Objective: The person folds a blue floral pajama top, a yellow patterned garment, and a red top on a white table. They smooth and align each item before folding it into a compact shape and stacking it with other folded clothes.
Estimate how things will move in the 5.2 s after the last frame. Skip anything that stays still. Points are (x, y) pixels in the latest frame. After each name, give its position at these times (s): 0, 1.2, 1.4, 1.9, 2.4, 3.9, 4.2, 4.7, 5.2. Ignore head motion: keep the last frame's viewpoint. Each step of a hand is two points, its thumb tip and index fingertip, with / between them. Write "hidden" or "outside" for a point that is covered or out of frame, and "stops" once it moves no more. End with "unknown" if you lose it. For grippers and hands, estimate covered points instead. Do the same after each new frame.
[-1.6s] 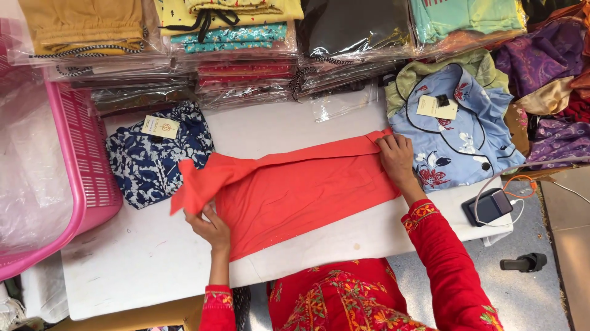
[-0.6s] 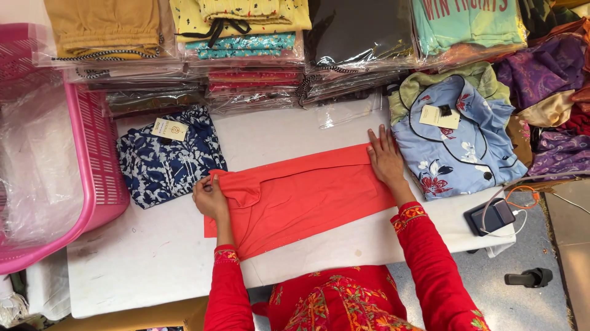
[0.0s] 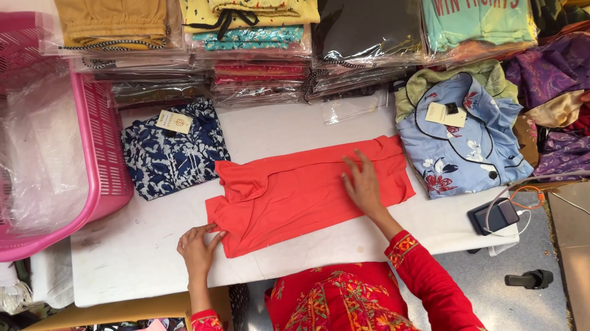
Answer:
left hand: (221, 231)/(209, 222) (232, 218)/(233, 213) (291, 229)/(296, 220) (251, 217)/(250, 203) (238, 182)/(236, 171) (276, 193)/(267, 187) (275, 203)/(271, 199) (276, 185)/(263, 167) (294, 173)/(285, 156)
right hand: (343, 173)/(346, 156) (287, 224)/(288, 192) (286, 221)/(285, 208) (315, 206)/(314, 192) (343, 189)/(340, 186) (357, 164)/(361, 153) (357, 164)/(359, 148) (329, 178)/(334, 155) (382, 137)/(388, 134)

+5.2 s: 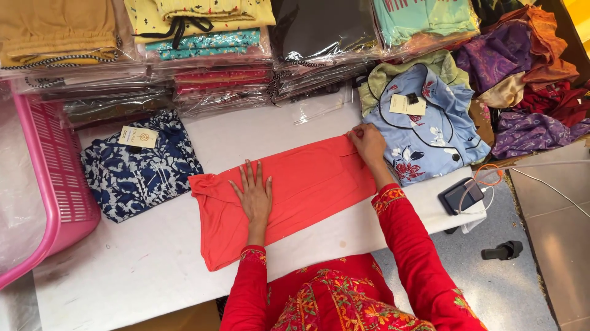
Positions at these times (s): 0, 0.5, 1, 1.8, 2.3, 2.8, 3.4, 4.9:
red top: (286, 196) (286, 195) (285, 193) (285, 191) (283, 193) (281, 193) (281, 196) (264, 201)
left hand: (270, 177)/(258, 161) (270, 179)/(257, 162) (269, 177)/(257, 160) (274, 175)/(260, 160) (370, 218)/(369, 191) (369, 218)/(367, 190) (346, 192)/(335, 166) (310, 207)/(290, 188)
right hand: (351, 132)/(356, 128) (363, 126)/(369, 126) (363, 150)/(360, 136) (371, 181)/(390, 174) (386, 191)/(389, 191) (379, 191)/(382, 178) (366, 182)/(373, 181) (317, 181)/(321, 172)

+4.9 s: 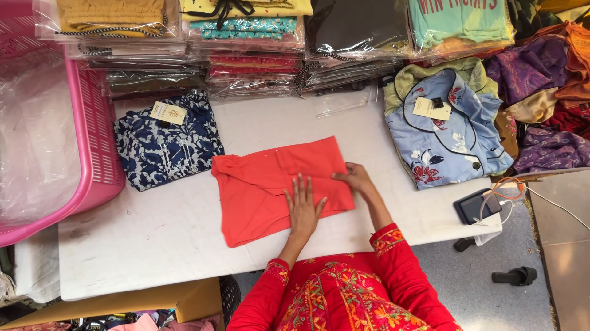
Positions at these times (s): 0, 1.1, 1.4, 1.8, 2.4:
red top: (282, 189) (306, 183) (303, 185) (303, 179) (326, 138)
left hand: (327, 199)/(309, 178) (271, 186)/(282, 185) (289, 202)/(275, 186) (314, 207)/(307, 186) (302, 169)/(312, 159)
right hand: (335, 174)/(341, 167) (304, 187)/(309, 172) (315, 183)/(318, 172) (321, 186)/(338, 162) (341, 168)/(339, 155)

